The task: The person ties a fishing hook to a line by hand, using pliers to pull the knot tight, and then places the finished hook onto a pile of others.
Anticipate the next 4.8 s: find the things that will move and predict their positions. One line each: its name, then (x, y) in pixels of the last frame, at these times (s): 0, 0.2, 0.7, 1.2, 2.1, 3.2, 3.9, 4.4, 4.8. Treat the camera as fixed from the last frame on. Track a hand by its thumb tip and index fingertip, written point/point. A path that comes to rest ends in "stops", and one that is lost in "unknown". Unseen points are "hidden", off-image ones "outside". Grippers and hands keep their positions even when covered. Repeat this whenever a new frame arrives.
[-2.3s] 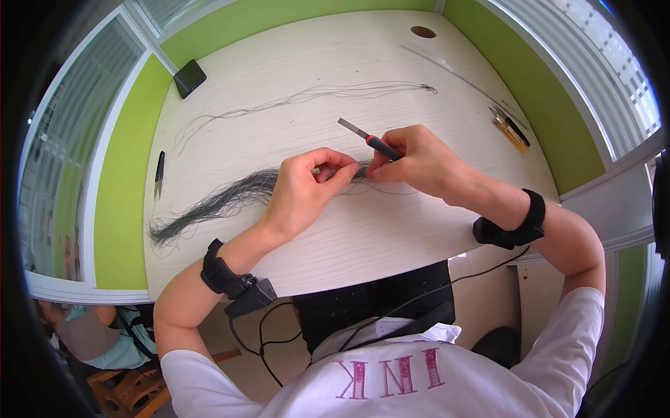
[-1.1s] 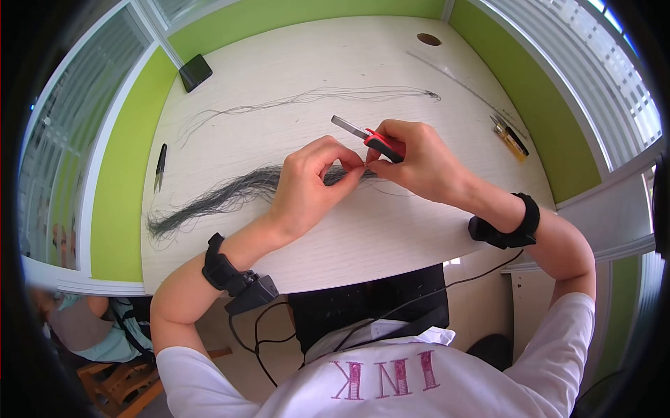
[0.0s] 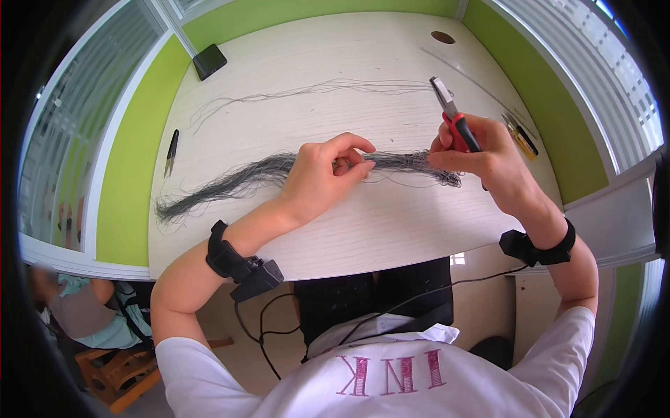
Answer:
red and black pliers: (452, 114) (568, 106) (552, 131) (520, 172) (462, 198) (453, 240) (442, 218) stops
fishing hook with dark line: (428, 159) (432, 164) (445, 180) (465, 209) (438, 226) (405, 211) (400, 207) stops
left hand: (368, 165)/(367, 156) (313, 146)/(312, 145) (211, 148)/(210, 149) (437, 367)/(429, 354) (211, 235)/(349, 291) (395, 212)/(396, 207) (390, 212)/(392, 213) stops
right hand: (437, 155)/(450, 152) (540, 132)/(548, 123) unknown

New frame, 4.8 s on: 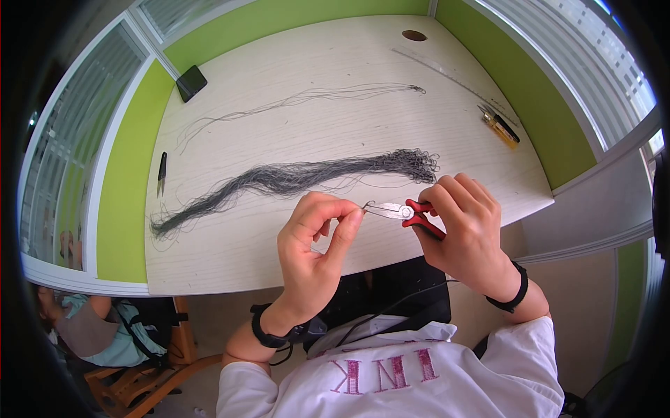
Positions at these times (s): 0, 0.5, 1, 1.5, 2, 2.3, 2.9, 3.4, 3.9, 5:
red and black pliers: (411, 213) (411, 216) (411, 217) (413, 217) (442, 194) (428, 210) (432, 199) (437, 194) (465, 145) (383, 168)
fishing hook with dark line: (367, 206) (368, 207) (368, 207) (369, 209) (401, 182) (387, 200) (391, 189) (397, 184) (436, 120) (366, 215)
left hand: (354, 216)/(355, 216) (359, 218)/(356, 216) (359, 216)/(356, 215) (359, 218)/(357, 215) (370, 252)/(361, 273) (346, 275)/(345, 282) (350, 231)/(337, 265) (303, 243)/(312, 271) (404, 263)/(370, 290) (323, 144)/(307, 200)
right hand: (418, 221)/(432, 210) (417, 224)/(430, 213) (418, 221)/(433, 212) (420, 222)/(434, 212) (443, 203)/(458, 196) (430, 216)/(444, 209) (436, 207)/(443, 198) (440, 201)/(450, 196) (465, 152)/(482, 157) (374, 217)/(380, 205)

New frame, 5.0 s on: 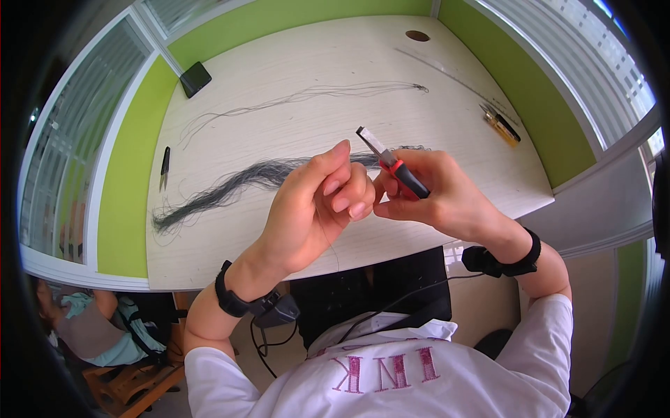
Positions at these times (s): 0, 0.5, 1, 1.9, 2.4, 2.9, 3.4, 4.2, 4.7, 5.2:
red and black pliers: (390, 162) (417, 125) (436, 61) (420, 53) (412, 68) (415, 102) (384, 131) (388, 135) (384, 135) (406, 128)
fishing hook with dark line: (375, 207) (416, 180) (444, 92) (413, 74) (413, 86) hidden hidden hidden hidden hidden
left hand: (335, 136)/(317, 191) (307, 143)/(313, 187) (218, 124)/(226, 150) (204, 111)/(204, 116) (211, 120)/(206, 115) (230, 126)/(229, 126) (349, 176)/(346, 172) (369, 166)/(369, 163) (367, 165)/(367, 161) (371, 163)/(369, 156)
right hand: (381, 210)/(387, 198) (404, 164)/(417, 159) (437, 84)/(444, 80) (418, 77)/(425, 76) (418, 88)/(423, 76) (422, 121)/(427, 112) (394, 146)/(396, 136) (400, 148)/(401, 142) (395, 151)/(395, 140) (418, 150)/(420, 144)

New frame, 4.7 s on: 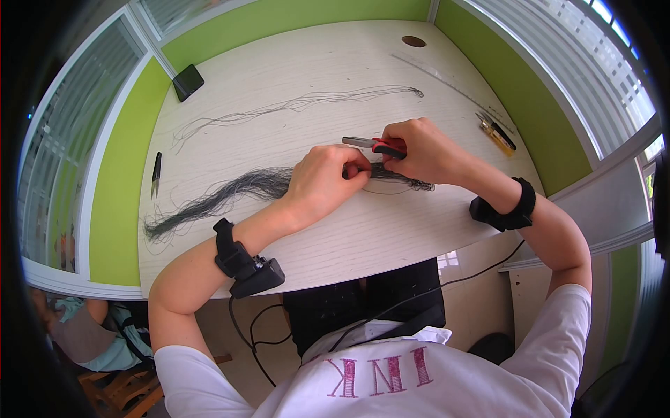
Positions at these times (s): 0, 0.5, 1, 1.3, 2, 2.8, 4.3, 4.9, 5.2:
red and black pliers: (379, 144) (402, 138) (394, 141) (404, 138) (408, 128) (418, 123) (396, 155) (384, 179) (391, 198)
fishing hook with dark line: hidden hidden hidden hidden (403, 161) (398, 147) (372, 204) (343, 195) (342, 197)
left hand: (362, 175)/(361, 171) (366, 173)/(364, 166) (379, 176)/(381, 168) (380, 172)/(380, 167) (390, 171)/(394, 163) (389, 165)/(390, 161) (332, 206)/(337, 188) (335, 213)/(336, 206) (331, 216)/(329, 208)
right hand: (390, 162)/(390, 150) (414, 160)/(416, 154) (406, 172)/(409, 167) (411, 170)/(416, 165) (410, 163)/(418, 159) (412, 146)/(410, 134) (390, 201)/(401, 187) (383, 205)/(387, 187) (410, 199)/(406, 187)

